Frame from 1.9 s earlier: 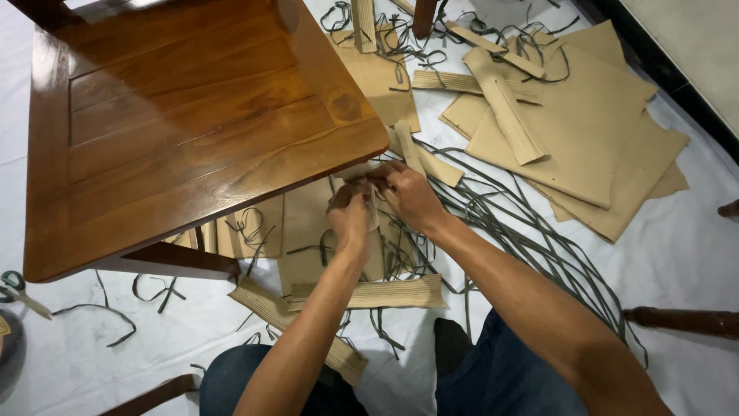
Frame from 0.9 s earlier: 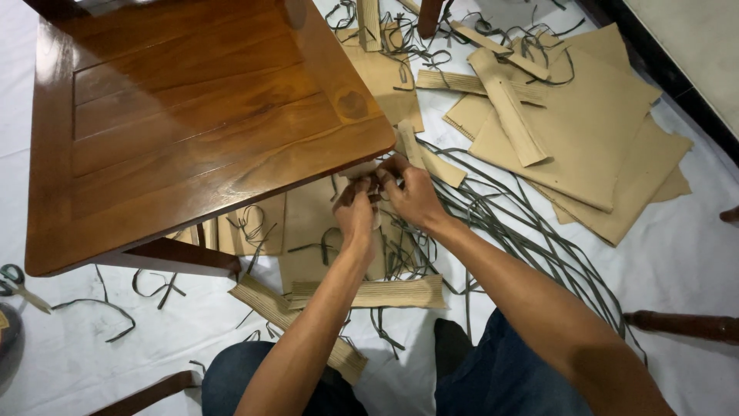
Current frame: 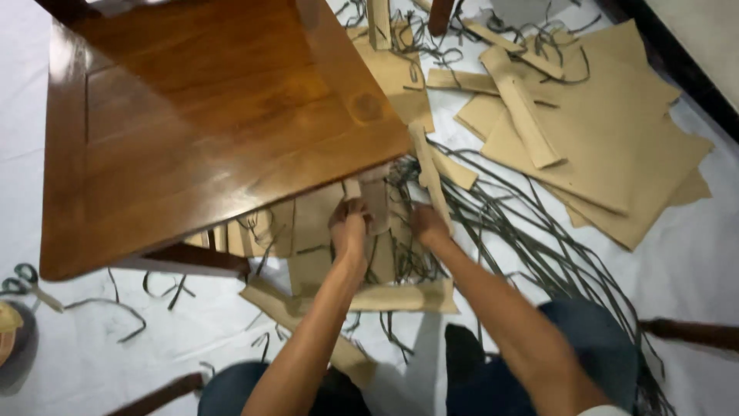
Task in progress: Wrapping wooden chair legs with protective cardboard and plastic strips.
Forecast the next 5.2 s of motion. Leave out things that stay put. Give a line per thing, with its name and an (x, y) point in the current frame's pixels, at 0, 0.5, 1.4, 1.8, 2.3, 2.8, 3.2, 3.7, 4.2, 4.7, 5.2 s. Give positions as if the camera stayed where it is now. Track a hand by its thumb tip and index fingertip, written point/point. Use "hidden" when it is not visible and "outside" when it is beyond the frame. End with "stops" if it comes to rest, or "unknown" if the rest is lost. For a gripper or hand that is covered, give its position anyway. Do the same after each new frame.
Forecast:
dark plastic tying strip: (398, 220) (405, 221) (389, 183) (381, 181) (365, 225) (377, 223) (373, 215) (372, 215) (373, 213) (382, 209) (382, 199)
left hand: (360, 198)/(362, 202) (355, 204)/(359, 209) (351, 180)/(353, 182) (340, 192)/(342, 192) (346, 217)/(348, 220) (364, 235)/(365, 233) (372, 237)/(373, 231) (368, 214)/(360, 215) (371, 215)/(360, 197) (381, 205)/(377, 207) (371, 206)/(372, 203)
right hand: (412, 219)/(413, 216) (422, 229)/(424, 228) (394, 156)/(393, 150) (403, 184)/(403, 177) (391, 214)/(385, 206) (392, 219)/(387, 221) (387, 218)/(379, 212) (381, 219)/(377, 218) (381, 220)/(382, 215) (392, 215)/(394, 207) (397, 189)/(395, 193)

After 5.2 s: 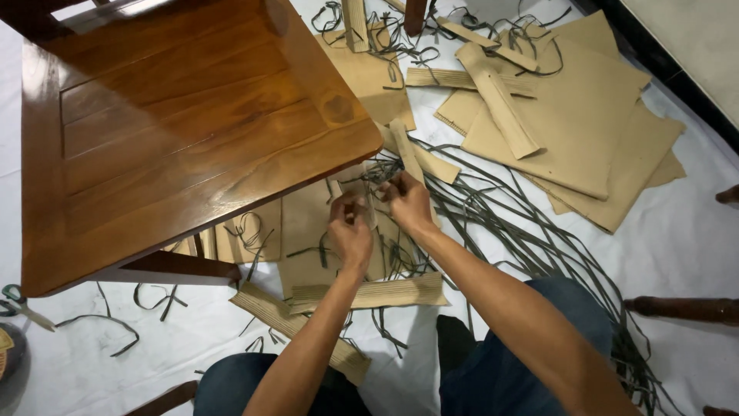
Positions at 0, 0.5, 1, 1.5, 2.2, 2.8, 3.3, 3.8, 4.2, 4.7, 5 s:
dark plastic tying strip: (372, 194) (389, 183) (357, 188) (362, 191) (347, 184) (360, 206) (369, 204) (372, 203) (374, 197) stops
left hand: (361, 201)/(362, 198) (357, 207)/(360, 204) (327, 188)/(324, 187) (330, 187)/(331, 183) (293, 192)/(295, 196) (339, 204)/(340, 199) (360, 193)/(359, 198) (371, 191)/(367, 193) (375, 190)/(365, 192) (369, 199)/(370, 204) (370, 199)/(371, 196)
right hand: (386, 184)/(385, 188) (416, 155)/(418, 156) (366, 167)/(366, 164) (354, 141)/(356, 140) (379, 174)/(381, 173) (378, 206)/(380, 188) (384, 198)/(378, 203) (377, 221)/(369, 214) (376, 191)/(376, 193) (389, 198)/(388, 195) (383, 195)/(378, 198)

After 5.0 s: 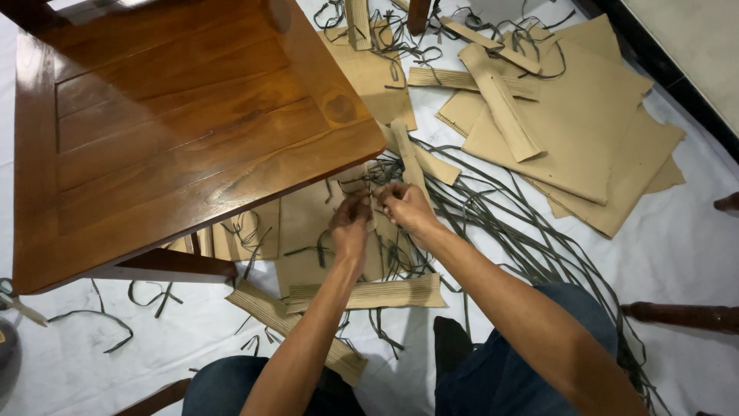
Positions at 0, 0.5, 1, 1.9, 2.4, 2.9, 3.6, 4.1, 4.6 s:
left hand: (368, 199)/(369, 196) (365, 193)/(370, 204) (371, 196)/(369, 214) (358, 210)/(360, 211) (358, 210)/(356, 211) (354, 204)/(355, 208) (364, 197)/(361, 198) (375, 192)/(365, 193) (370, 189)/(361, 193)
right hand: (381, 195)/(376, 198) (377, 199)/(374, 202) (373, 197)/(372, 196) (379, 171)/(381, 171) (383, 188)/(373, 173) (387, 187)/(383, 187) (380, 182)/(382, 185) (384, 184)/(383, 189) (378, 201)/(373, 206)

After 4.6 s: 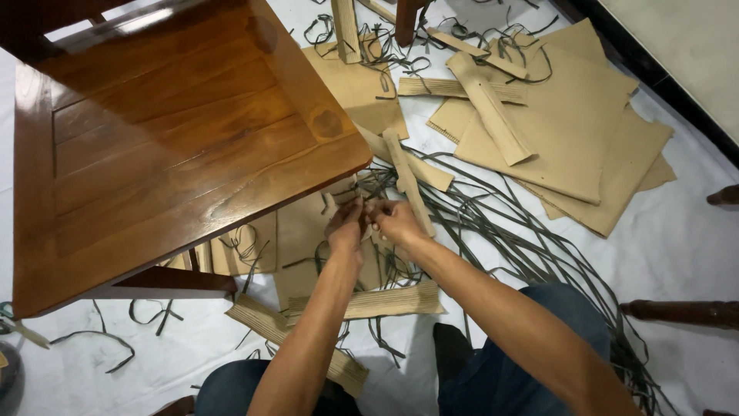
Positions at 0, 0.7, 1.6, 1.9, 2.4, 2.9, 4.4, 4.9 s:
left hand: (361, 197)/(354, 202) (368, 202)/(360, 204) (360, 202)/(349, 205) (359, 204)/(355, 209) (350, 208)/(349, 212) (352, 204)/(342, 202) (358, 213)/(352, 212) (348, 238)/(338, 230)
right hand: (369, 209)/(365, 213) (369, 208)/(372, 200) (381, 207)/(374, 192) (376, 207)/(366, 196) (369, 209)/(362, 203) (369, 204)/(362, 197) (382, 187)/(374, 186) (390, 234)/(388, 231)

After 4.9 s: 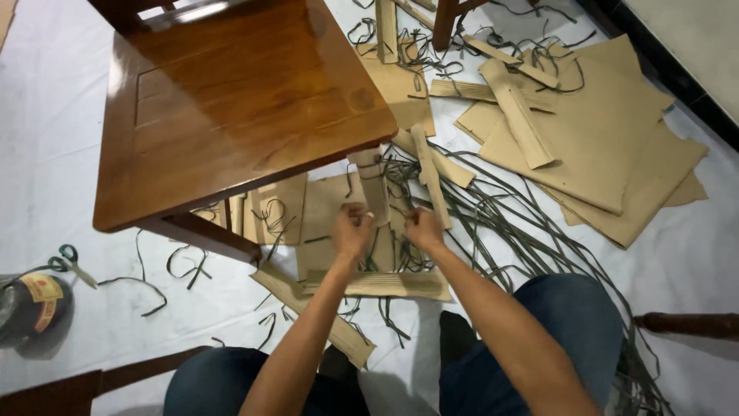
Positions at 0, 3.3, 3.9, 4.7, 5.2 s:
wide corrugated cardboard strip: (376, 284) (388, 259) (392, 264) (392, 264) (385, 261)
left hand: (370, 215)/(361, 209) outside outside unknown
right hand: (408, 221)/(407, 219) (389, 283)/(387, 285) (458, 226)/(452, 230) (431, 228)/(429, 235) (410, 261)/(413, 264)

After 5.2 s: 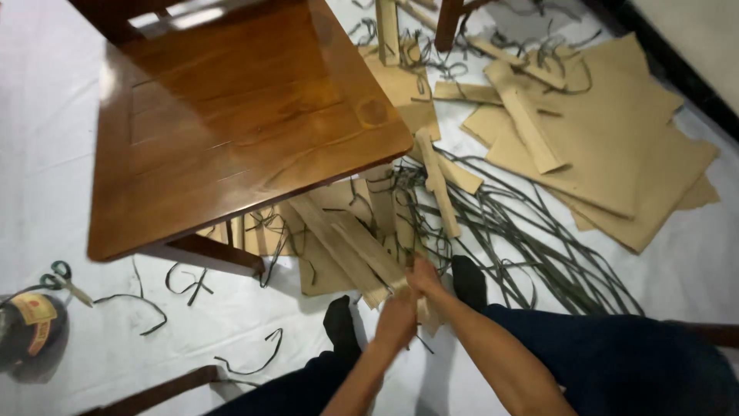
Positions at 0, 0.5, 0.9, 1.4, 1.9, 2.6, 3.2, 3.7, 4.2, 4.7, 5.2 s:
wide corrugated cardboard strip: (385, 267) (378, 291) (374, 291) (389, 285) stops
dark plastic tying strip: hidden (401, 268) (397, 278) (399, 206) (384, 188) (387, 224) (388, 219) (393, 214) (397, 208) (400, 206) (396, 198)
left hand: (411, 311)/(420, 298) (376, 305)/(379, 284) (376, 308)/(377, 288) (355, 229)/(355, 215) (356, 188)/(349, 183) (373, 234)/(373, 226) (394, 236)/(393, 228) (392, 217)/(386, 218) (396, 202)/(391, 216) (384, 208)/(388, 211) (372, 217)/(370, 215)
right hand: (409, 264)/(412, 267) (400, 257)/(408, 256) (401, 271)/(407, 270) (408, 186)/(406, 187) (397, 179)/(393, 174) (406, 218)/(393, 208) (396, 213)/(391, 215) (400, 216)/(389, 219) (401, 205)/(400, 207) (418, 194)/(416, 199) (410, 175)/(412, 182)

